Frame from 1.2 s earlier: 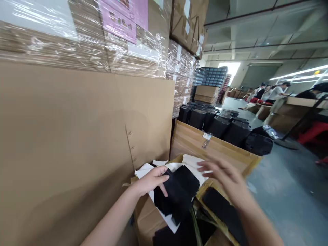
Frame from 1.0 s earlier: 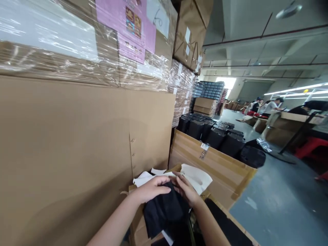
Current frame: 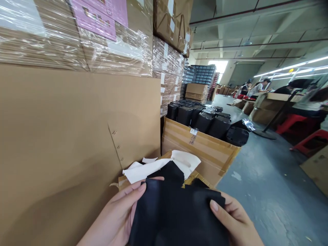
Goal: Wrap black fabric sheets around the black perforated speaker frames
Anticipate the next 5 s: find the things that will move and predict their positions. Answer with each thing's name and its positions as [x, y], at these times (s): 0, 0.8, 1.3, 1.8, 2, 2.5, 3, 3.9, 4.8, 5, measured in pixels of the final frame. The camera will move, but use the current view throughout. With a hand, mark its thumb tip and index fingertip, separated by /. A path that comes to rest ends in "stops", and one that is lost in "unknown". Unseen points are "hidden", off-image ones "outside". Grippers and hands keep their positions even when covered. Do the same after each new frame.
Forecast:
black fabric sheet: [172, 172] [164, 191] [165, 190] [157, 193] [161, 194] [169, 208] [198, 203] [219, 200] stops
black fabric sheet: hidden hidden hidden hidden hidden [167, 171] [167, 171] [155, 187] [170, 205] [180, 210]
left hand: [148, 189]/[154, 182] [153, 205]/[153, 199] [155, 193]/[153, 195] [157, 173]/[154, 174] [158, 171]/[156, 169] [140, 180]/[143, 167] [154, 191]/[150, 186] [150, 170]/[148, 169] [151, 178]/[148, 175] [154, 182]/[155, 176]

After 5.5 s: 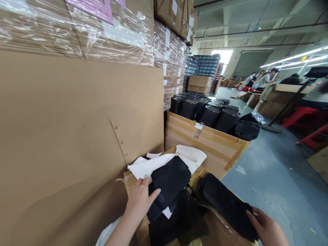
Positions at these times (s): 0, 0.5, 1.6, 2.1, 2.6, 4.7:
black fabric sheet: [228, 206] [216, 196] [219, 181] hidden hidden hidden
black fabric sheet: [169, 181] [165, 187] [186, 210] [214, 206] hidden hidden
black fabric sheet: hidden hidden [170, 177] [170, 177] [170, 177] [220, 202]
left hand: [157, 187]/[153, 181] [149, 187]/[151, 189] [161, 173]/[167, 166] [158, 174]/[161, 167] [148, 192]/[146, 184] [156, 183]/[156, 180]
right hand: [243, 208]/[246, 210] [223, 204]/[225, 198] [218, 201]/[217, 196] [237, 200]/[234, 196] unknown

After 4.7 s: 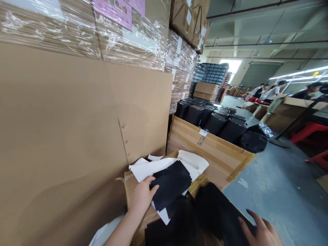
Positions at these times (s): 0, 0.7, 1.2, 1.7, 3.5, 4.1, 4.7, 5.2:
black fabric sheet: [221, 214] [235, 203] hidden hidden hidden hidden hidden hidden
black fabric sheet: [170, 184] [180, 218] [220, 217] [218, 209] hidden hidden hidden hidden
black fabric sheet: hidden [182, 173] [182, 173] [172, 181] [216, 210] [254, 222] [254, 222] hidden
black fabric sheet: hidden hidden hidden hidden [171, 181] [172, 183] [194, 215] [219, 216]
left hand: [157, 185]/[157, 182] [163, 183]/[169, 177] [164, 182]/[165, 177] [155, 183]/[156, 183] [155, 186]/[155, 181] [164, 180]/[160, 180] [164, 199]/[167, 182] [162, 186]/[160, 176]
right hand: [236, 214]/[237, 208] [214, 208]/[207, 203] [238, 212]/[233, 207] [225, 211]/[226, 201] [221, 217]/[222, 208] [196, 199]/[198, 182] [224, 210]/[213, 198] [238, 217]/[236, 213]

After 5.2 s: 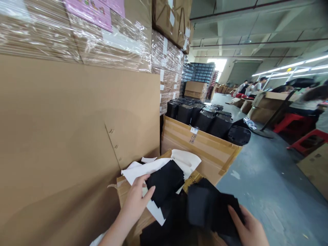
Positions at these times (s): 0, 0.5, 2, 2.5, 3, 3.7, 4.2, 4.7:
black fabric sheet: [213, 210] hidden [217, 188] hidden hidden hidden hidden hidden
black fabric sheet: [166, 181] [165, 182] [187, 209] [210, 207] [212, 207] [221, 208] stops
black fabric sheet: hidden hidden [177, 167] [177, 167] [165, 182] [163, 183] [158, 186] [160, 205]
left hand: [154, 189]/[153, 178] [147, 185]/[149, 180] [156, 188]/[154, 181] [156, 183]/[154, 172] [148, 189]/[149, 183] [147, 185]/[144, 190] [150, 178]/[144, 183] [154, 178]/[153, 171]

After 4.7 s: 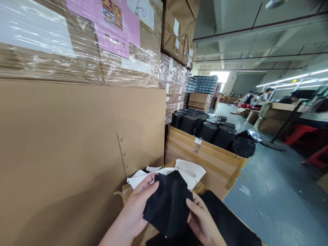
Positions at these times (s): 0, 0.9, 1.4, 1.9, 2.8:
black fabric sheet: [168, 205] [204, 223] [208, 221] [211, 219] [232, 220]
black fabric sheet: hidden [176, 178] [176, 178] [167, 191] [170, 193]
left hand: [161, 183]/[161, 178] [169, 198]/[169, 185] [156, 194]/[154, 186] [146, 186]/[148, 187] [162, 179]/[165, 176]
right hand: [189, 200]/[182, 192] [233, 214]/[228, 208] unknown

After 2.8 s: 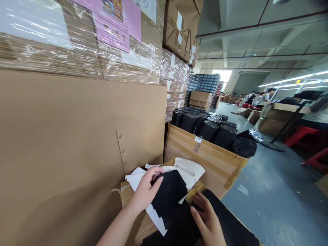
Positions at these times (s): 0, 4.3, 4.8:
black fabric sheet: [168, 193] [180, 205] [209, 210]
left hand: [160, 177]/[164, 174] [154, 180]/[158, 174] [156, 195]/[152, 181]

